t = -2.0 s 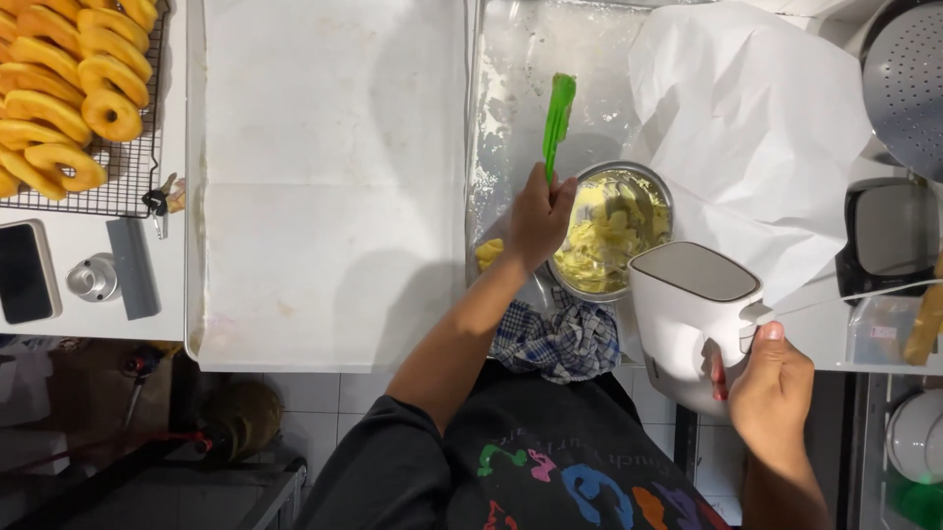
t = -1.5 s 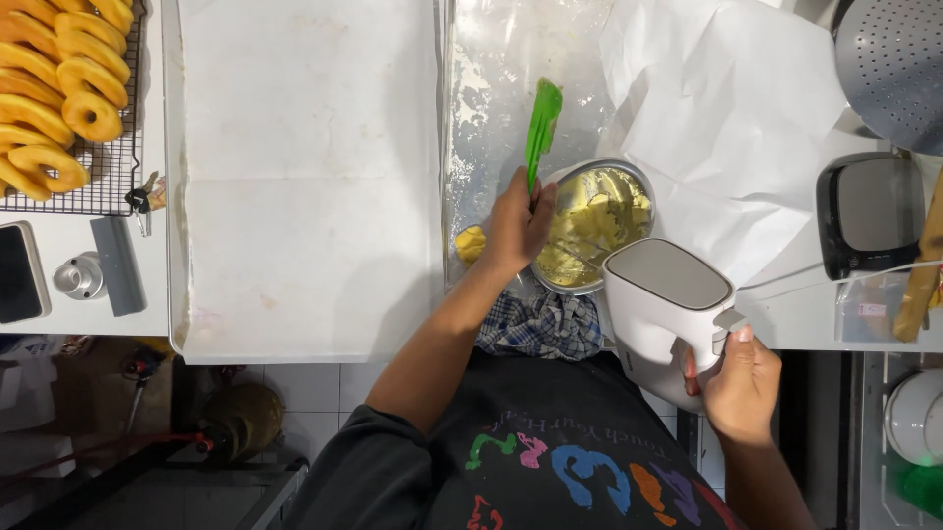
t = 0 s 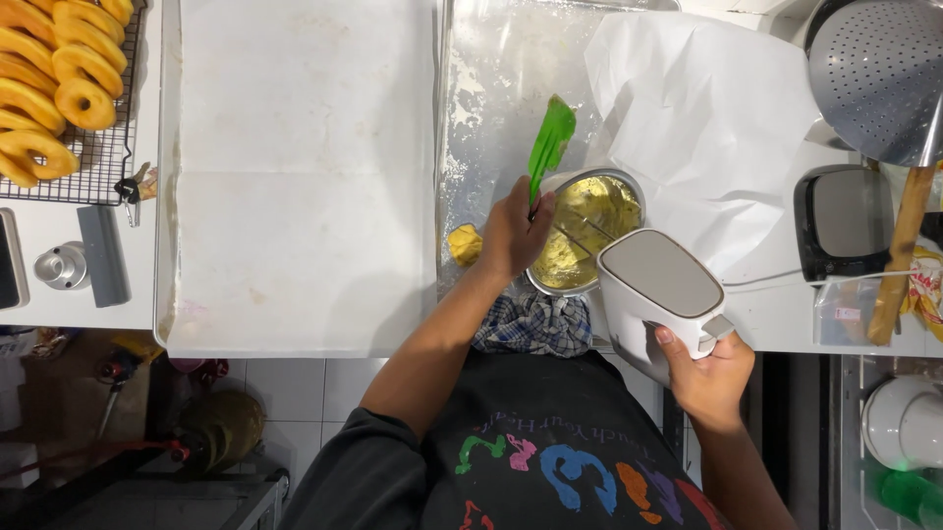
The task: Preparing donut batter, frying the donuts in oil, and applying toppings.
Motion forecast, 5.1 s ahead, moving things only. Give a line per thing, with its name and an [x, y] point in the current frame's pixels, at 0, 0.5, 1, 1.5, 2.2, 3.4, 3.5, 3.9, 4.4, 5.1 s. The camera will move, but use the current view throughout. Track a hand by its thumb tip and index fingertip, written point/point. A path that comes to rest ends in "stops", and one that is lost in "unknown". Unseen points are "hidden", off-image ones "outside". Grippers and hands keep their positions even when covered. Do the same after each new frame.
white electric hand mixer: [660, 297] [677, 309] [647, 302] [633, 314] [643, 311] [665, 296] [667, 293] [645, 295] [662, 291] [658, 329]
right hand: [659, 317]/[675, 331] [678, 321]/[683, 355] [644, 329]/[668, 332] [631, 350]/[656, 347] [641, 343]/[662, 349] [664, 309]/[675, 338] [664, 309]/[668, 344] [645, 311]/[659, 340] [662, 302]/[670, 337] [662, 355]/[666, 380]

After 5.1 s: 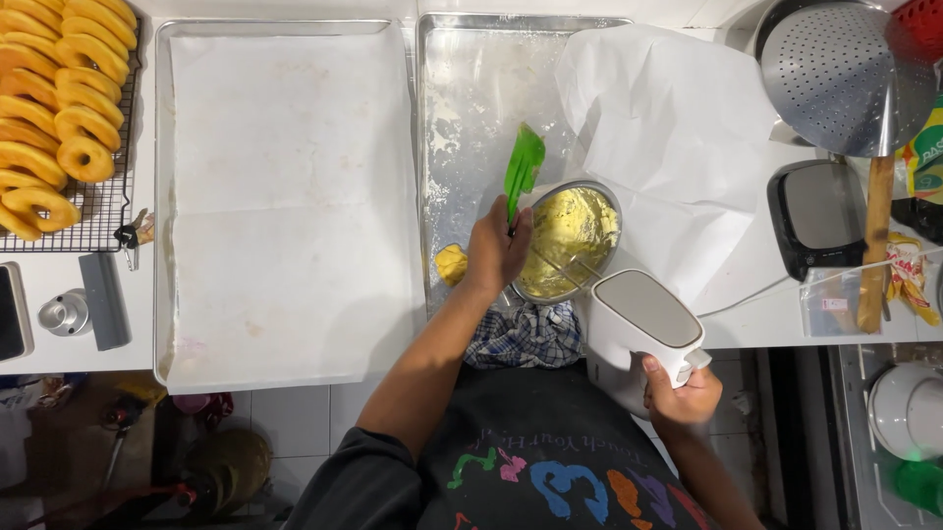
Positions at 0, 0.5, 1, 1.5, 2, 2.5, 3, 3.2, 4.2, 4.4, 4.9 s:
white electric hand mixer: [642, 333] [645, 317] [643, 323] [609, 304] [621, 299] [613, 314] [622, 327] [616, 312] [628, 326] [615, 311] [615, 326]
right hand: [649, 358]/[655, 383] [650, 337]/[655, 363] [649, 342]/[653, 375] [609, 335]/[630, 347] [625, 327]/[643, 338] [609, 341]/[630, 351] [626, 347]/[637, 355] [609, 338]/[631, 346] [633, 340]/[643, 361] [612, 332]/[634, 348] [616, 346]/[635, 356]

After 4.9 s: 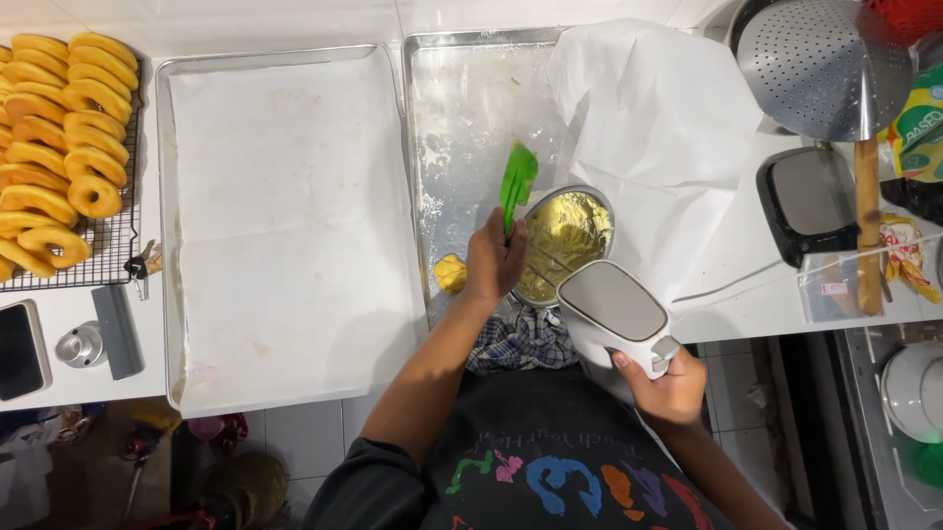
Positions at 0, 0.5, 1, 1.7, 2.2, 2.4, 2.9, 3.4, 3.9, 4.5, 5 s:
white electric hand mixer: [613, 322] [637, 312] [630, 301] [630, 289] [638, 298] [640, 315] [623, 294] [615, 318] [605, 324] [636, 312] [639, 313]
right hand: [616, 342]/[635, 351] [641, 316]/[656, 343] [639, 320]/[650, 349] [633, 301]/[635, 339] [644, 299]/[644, 342] [645, 316]/[644, 362] [626, 300]/[638, 331] [621, 324]/[641, 352] [611, 356]/[647, 359] [636, 335]/[650, 340] [645, 329]/[655, 359]

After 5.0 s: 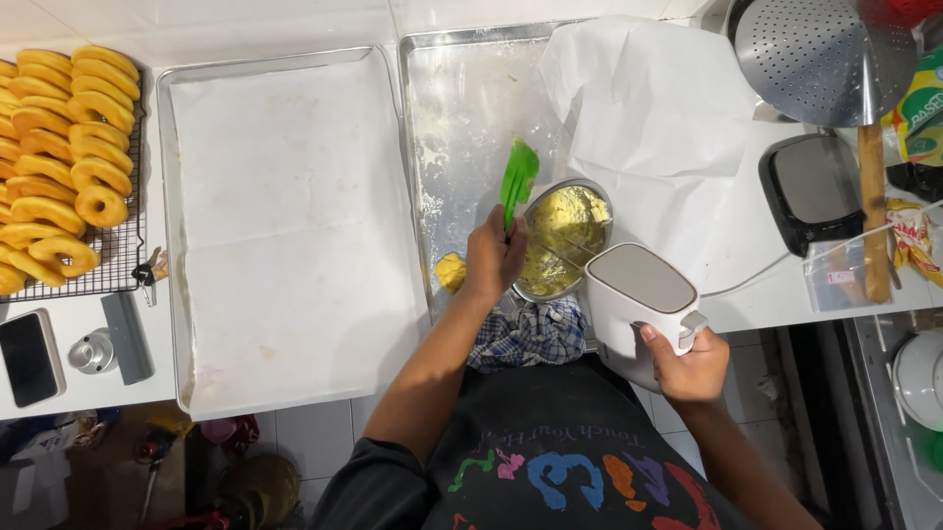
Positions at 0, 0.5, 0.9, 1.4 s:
white electric hand mixer: [641, 306] [636, 309] [637, 285] [642, 284]
right hand: [647, 322]/[658, 352] [642, 321]/[651, 354] [640, 299]/[648, 333] [641, 290]/[658, 321]

